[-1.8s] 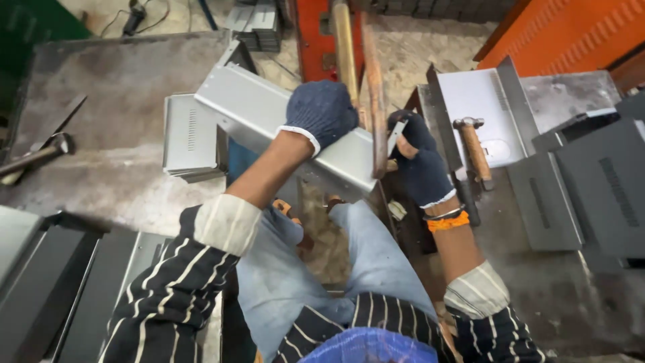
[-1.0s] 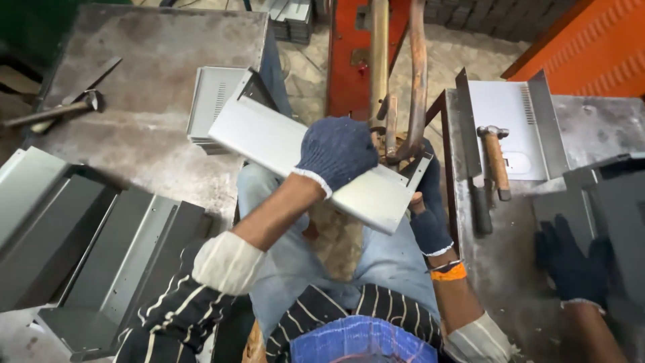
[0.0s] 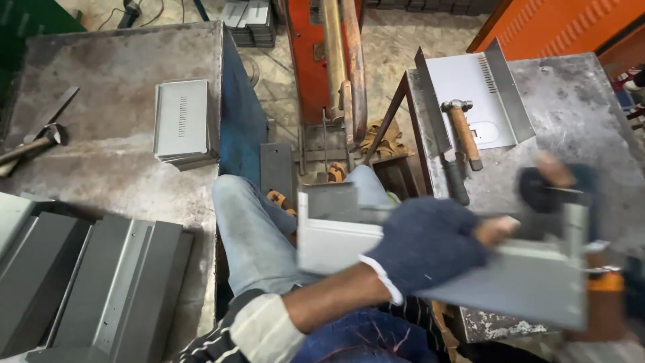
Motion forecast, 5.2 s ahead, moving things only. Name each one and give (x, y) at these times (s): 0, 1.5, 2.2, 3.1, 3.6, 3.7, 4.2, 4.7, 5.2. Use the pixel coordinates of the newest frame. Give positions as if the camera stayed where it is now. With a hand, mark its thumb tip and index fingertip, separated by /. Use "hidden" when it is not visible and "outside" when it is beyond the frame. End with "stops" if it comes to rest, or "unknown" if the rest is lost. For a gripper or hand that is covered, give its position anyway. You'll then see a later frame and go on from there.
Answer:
grey sheet-metal enclosure: (443, 257) (568, 180) stops
grey sheet-metal enclosure: (129, 287) (129, 287) (137, 283) (510, 100) (406, 108) (405, 108) (401, 102) (409, 102) (407, 105)
small vented metal panel: (182, 118) (182, 118) (182, 118) (182, 118) (182, 118) (182, 118) (192, 123) (236, 155) (315, 156)
left hand: (509, 232)/(481, 254) (295, 200)/(297, 185) (182, 259)/(160, 246) (423, 191)/(416, 181) (348, 183)/(354, 178) (312, 165)/(323, 163) (223, 127)/(218, 131) (254, 161)/(274, 154) (301, 151)/(325, 167)
right hand: (501, 109)/(483, 98) (348, 195)/(353, 192) (233, 259)/(209, 221) (441, 186)/(430, 195) (388, 182)/(386, 170) (384, 185)/(384, 172) (371, 195)/(380, 173) (384, 181)/(383, 168) (391, 176)/(386, 166)

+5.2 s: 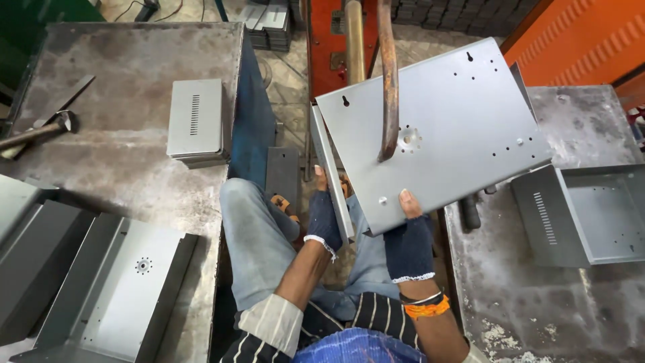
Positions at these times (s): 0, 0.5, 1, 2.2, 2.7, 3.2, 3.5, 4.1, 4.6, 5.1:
grey sheet-metal enclosure: (433, 133) (432, 126) (440, 96) (451, 92) (435, 118) (419, 109) (427, 102) (427, 101) (423, 95) (437, 91)
small vented metal panel: (332, 173) (335, 164) (343, 130) (355, 114) (368, 180) (402, 185) (409, 181) (411, 180) (410, 177) (423, 176)
left hand: (317, 167)/(340, 184) (331, 169)/(342, 163) (373, 207)/(334, 132) (376, 184)/(345, 117) (327, 132)/(316, 105) (335, 153)/(345, 130) (344, 153)/(355, 133) (341, 154)/(354, 130) (338, 157)/(352, 132) (351, 153)/(359, 132)
right hand: (409, 201)/(403, 190) (406, 193)/(401, 182) (412, 164)/(405, 154) (411, 147)/(408, 135) (438, 177)/(432, 166) (466, 141)/(459, 125) (476, 136)/(457, 130) (477, 136)/(468, 137) (478, 132)/(467, 131) (489, 135)/(473, 134)

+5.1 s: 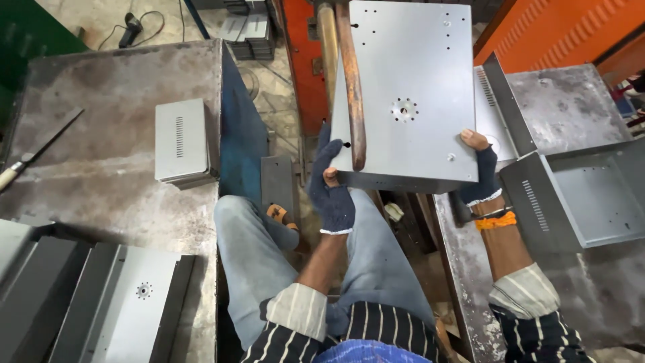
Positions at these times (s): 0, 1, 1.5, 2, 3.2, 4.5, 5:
grey sheet-metal enclosure: (405, 101) (406, 98) (402, 102) (370, 100) (354, 104) (355, 172) (355, 184)
small vented metal panel: (403, 184) (416, 177) (411, 182) (367, 183) (344, 183) (329, 222) (331, 227)
ball-peen hammer with light wooden handle: (476, 158) (476, 158) (476, 158) (476, 158) (476, 158) (474, 172) (419, 296)
left hand: (329, 167)/(337, 145) (369, 176)/(346, 141) (355, 182)/(328, 146) (312, 181)/(298, 150) (283, 171)/(275, 160) (333, 181)/(303, 181) (332, 183)/(304, 185)
right hand: (467, 135)/(452, 135) (472, 117)/(444, 111) (468, 123)/(443, 118) (431, 136)/(417, 129) (405, 146)/(390, 138) (460, 180)/(452, 183) (410, 233)/(410, 227)

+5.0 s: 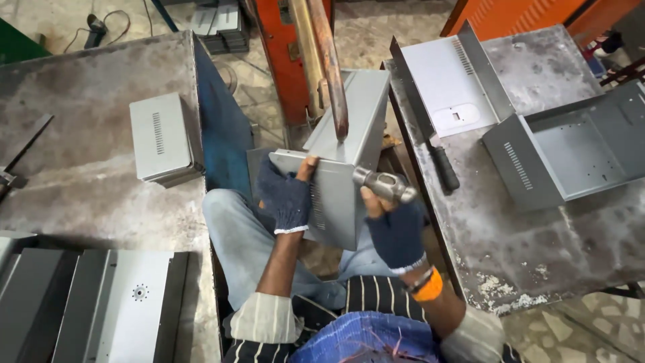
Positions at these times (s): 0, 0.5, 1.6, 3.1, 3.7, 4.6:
grey sheet-metal enclosure: (338, 156) (336, 154) (381, 125) (411, 91) (403, 160) (246, 115)
small vented metal panel: (319, 202) (317, 200) (306, 158) (325, 134) (313, 185) (345, 152)
ball-peen hammer with light wooden handle: (388, 207) (410, 172) hidden hidden hidden (439, 122)
left hand: (315, 158)/(288, 164) (314, 154)/(286, 162) (314, 146)/(292, 107) (319, 126)/(321, 95) (256, 166)/(288, 147) (312, 112)/(300, 112)
right hand: (395, 196)/(395, 191) (377, 166)/(379, 156) (351, 104)/(362, 110) (363, 84)/(383, 95) (366, 131)/(387, 150) (337, 161)/(351, 112)

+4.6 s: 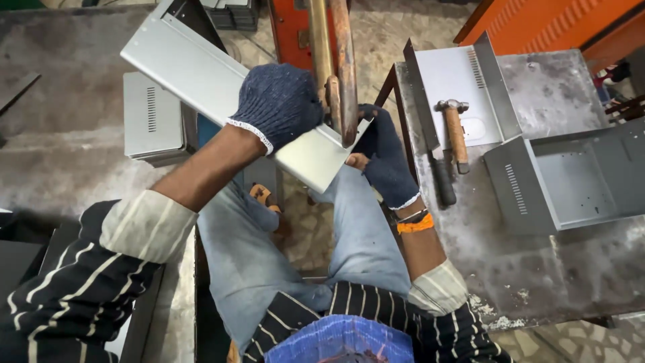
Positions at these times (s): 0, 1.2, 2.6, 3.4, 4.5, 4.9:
grey sheet-metal enclosure: (247, 101) (256, 106) (261, 196) (293, 198) (606, 209) (596, 158)
small vented metal panel: (348, 153) (351, 123) (379, 203) (419, 191) outside (555, 164)
ball-peen hammer with light wooden handle: (456, 133) (456, 133) (458, 121) (418, 250) (448, 185) (459, 160)
left hand: (318, 107)/(305, 104) (324, 88)/(310, 87) (318, 172)/(303, 172) (331, 145)/(319, 164) (567, 281)/(588, 256) (257, 236)/(259, 226)
right hand: (338, 162)/(359, 111) (364, 114)/(360, 89) (451, 128)/(460, 134) (415, 233)/(408, 225) outside outside

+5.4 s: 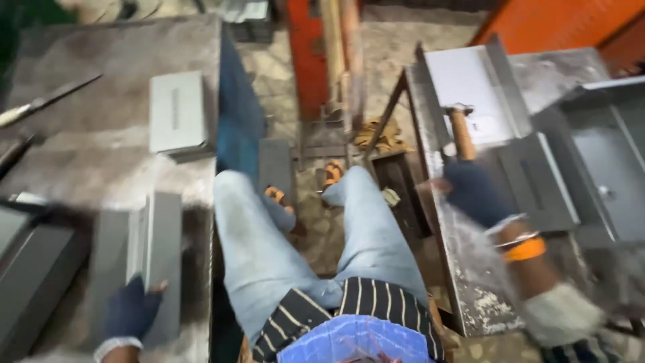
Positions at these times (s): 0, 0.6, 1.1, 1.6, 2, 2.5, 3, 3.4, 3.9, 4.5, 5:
grey sheet-metal enclosure: (136, 267) (46, 171) (408, 165) (330, 103) (334, 87) (327, 88) (325, 98) (340, 102) (343, 100) (369, 67) (369, 45)
small vented metal panel: (176, 111) (176, 111) (176, 111) (176, 111) (148, 104) (135, 78) (210, 169) (287, 174) (280, 153) (298, 112) (295, 81)
left hand: (166, 286)/(156, 281) (132, 193)/(73, 185) (385, 195)/(378, 182) (297, 157)/(310, 174) (174, 118)/(133, 116) (118, 105)/(119, 111) (229, 163)/(251, 160) (272, 168)/(299, 179) (270, 150)/(298, 142) (339, 186)/(296, 119) (340, 158)/(295, 90)
right hand: (430, 189)/(438, 190) (222, 227)/(242, 154) (402, 195)/(404, 179) (356, 176)/(357, 162) (359, 181)/(358, 173) (355, 178)/(357, 171) (354, 174)/(359, 161) (360, 176)/(358, 167) (354, 166)/(356, 154) (378, 140)/(377, 126) (373, 108)/(368, 95)

